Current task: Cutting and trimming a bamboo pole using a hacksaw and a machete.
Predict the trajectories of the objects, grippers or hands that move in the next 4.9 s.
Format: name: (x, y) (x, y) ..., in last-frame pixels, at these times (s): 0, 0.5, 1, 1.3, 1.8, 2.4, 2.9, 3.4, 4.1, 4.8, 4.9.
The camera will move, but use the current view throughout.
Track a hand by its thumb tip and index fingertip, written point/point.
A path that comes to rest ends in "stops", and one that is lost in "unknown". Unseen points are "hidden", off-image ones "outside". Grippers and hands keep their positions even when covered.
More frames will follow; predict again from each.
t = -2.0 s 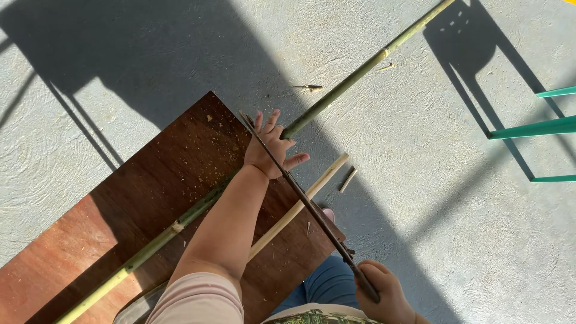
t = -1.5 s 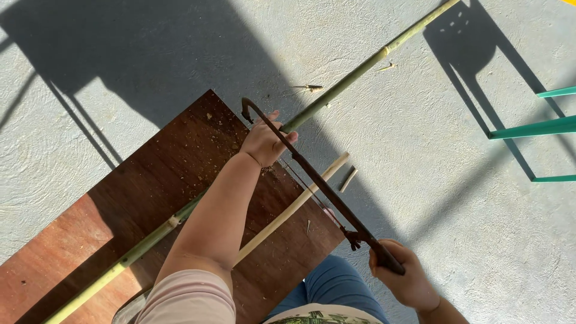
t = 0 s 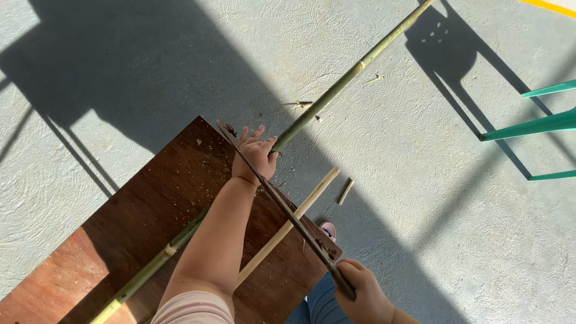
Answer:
hacksaw with dark frame and orange blade: (286, 212) (281, 211) (289, 206) (298, 200) (290, 202) (279, 207) (283, 203) (273, 188) (281, 194) (282, 198) (288, 204)
left hand: (275, 151)/(275, 137) (270, 147)/(270, 134) (272, 143)/(271, 132) (271, 139)/(271, 127) (278, 142)/(273, 143) (286, 143)/(278, 142) (285, 143)/(279, 141) (284, 142)/(277, 144) (283, 137)/(278, 139) stops
right hand: (341, 287)/(337, 280) (334, 290)/(334, 284) (345, 292)/(343, 285) (355, 281)/(355, 279) (345, 282)/(345, 277) (330, 284)/(325, 271) (333, 277)/(327, 265) (318, 262)/(317, 253) (331, 268)/(329, 261) (336, 274)/(335, 267) (344, 281)/(343, 274)

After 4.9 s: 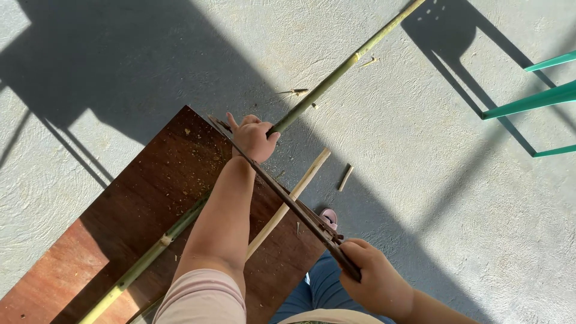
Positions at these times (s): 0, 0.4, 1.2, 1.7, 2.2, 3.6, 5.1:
hacksaw with dark frame and orange blade: (284, 197) (278, 192) (299, 203) (298, 199) (305, 186) (302, 193) (308, 171)
long green bamboo pole: (253, 149) (253, 151) (257, 153) (257, 152) (246, 161) (215, 183) (234, 173)
left hand: (276, 133)/(271, 135) (276, 135)/(272, 134) (275, 137)/(269, 132) (272, 143)/(265, 142) (257, 155)/(254, 136) (199, 208)/(192, 202) (254, 161)/(234, 144)
right hand: (344, 272)/(343, 265) (338, 264)/(332, 252) (366, 274)/(362, 269) (364, 269)/(362, 266) (368, 263)/(367, 259) (361, 272)/(359, 268) (370, 252)/(367, 246)

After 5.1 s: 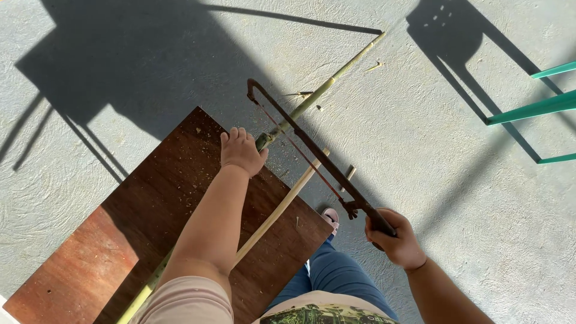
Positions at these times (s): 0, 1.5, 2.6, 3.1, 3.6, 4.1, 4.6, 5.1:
hacksaw with dark frame and orange blade: (315, 158) (225, 217) (166, 207) (132, 212) (143, 206) (199, 219) (189, 221) (203, 244)
long green bamboo pole: (245, 159) (190, 218) (186, 244) (196, 250) (197, 242) (194, 239) (173, 233) (174, 236)
left hand: (264, 149)/(246, 132) (178, 228)/(173, 229) (172, 240)/(181, 256) (181, 247)/(185, 258) (182, 252)/(185, 258) (188, 254)/(182, 259) (174, 244)/(163, 252) (176, 247)/(161, 250)
right hand: (370, 234)/(367, 229) (308, 277)/(304, 272) (259, 219)/(245, 209) (221, 193)/(204, 190) (251, 221)/(241, 212) (290, 250)/(286, 244) (276, 266)/(273, 263) (288, 293)/(286, 290)

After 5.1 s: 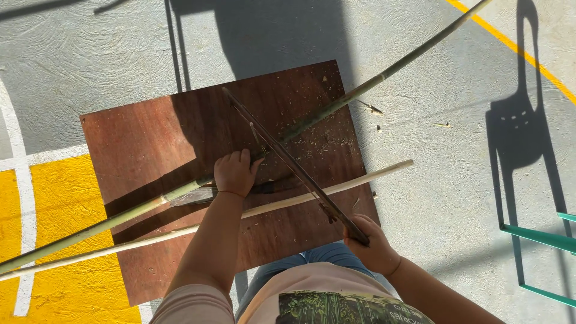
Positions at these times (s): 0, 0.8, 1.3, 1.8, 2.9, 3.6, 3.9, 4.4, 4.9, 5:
hacksaw with dark frame and orange blade: (295, 167) (300, 81) (255, 80) (255, 97) (259, 89) (236, 91) (232, 66) (243, 167) (261, 169) (262, 168)
long green bamboo pole: (264, 150) (276, 147) (285, 154) (288, 163) (294, 160) (240, 165) (240, 167) (231, 150) (226, 143) (226, 143)
left hand: (261, 160)/(247, 155) (276, 155)/(262, 149) (282, 164)/(266, 157) (282, 166)/(272, 168) (285, 177)/(268, 186) (226, 183)/(211, 174) (230, 179)/(212, 177) (229, 162)/(209, 164) (226, 156)/(205, 160) (226, 156)/(205, 160)
right hand: (347, 240)/(348, 236) (323, 157)/(331, 153) (307, 149)/(307, 126) (317, 156)/(310, 144) (321, 155)/(315, 142) (278, 155)/(282, 152) (277, 143)/(281, 139) (310, 230)/(312, 222) (320, 235)/(323, 229) (322, 235)/(324, 229)

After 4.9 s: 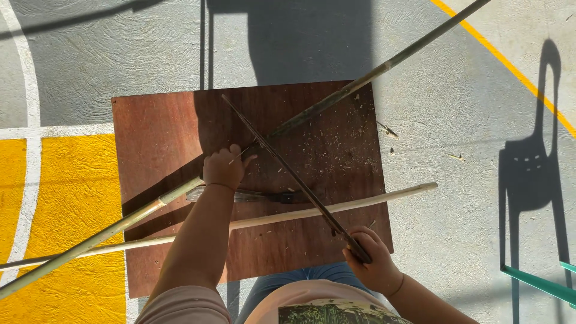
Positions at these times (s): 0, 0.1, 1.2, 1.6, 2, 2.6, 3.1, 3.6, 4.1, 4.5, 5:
hacksaw with dark frame and orange blade: (293, 176) (295, 175) (289, 173) (290, 175) (280, 162) (305, 197) (303, 199) (291, 182) (309, 176) (303, 191) (314, 205)
right hand: (345, 251)/(349, 246) (347, 252)/(351, 247) (337, 250)/(342, 246) (337, 250)/(342, 245) (328, 238)/(332, 232) (354, 270)/(355, 261) (351, 272)/(355, 267) (344, 257)/(344, 253) (359, 255)/(362, 251) (356, 264)/(359, 260) (363, 272)/(366, 266)

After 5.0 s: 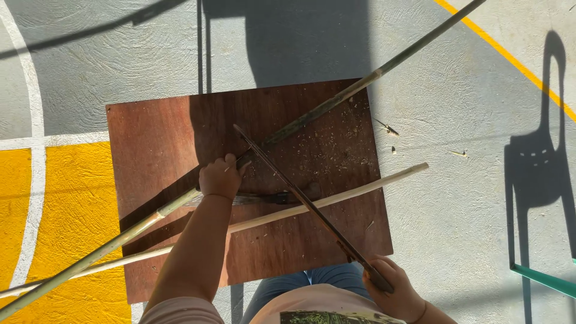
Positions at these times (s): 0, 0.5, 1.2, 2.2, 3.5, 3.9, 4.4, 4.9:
hacksaw with dark frame and orange blade: (311, 207) (301, 190) (304, 197) (414, 181) (313, 171) stops
right hand: (363, 274)/(365, 269) (358, 266)/(359, 261) (359, 268)/(358, 260) (496, 272)/(503, 259) (395, 135)/(375, 131) (374, 57)/(371, 63) (414, 57)/(411, 65) (432, 76)/(433, 92)

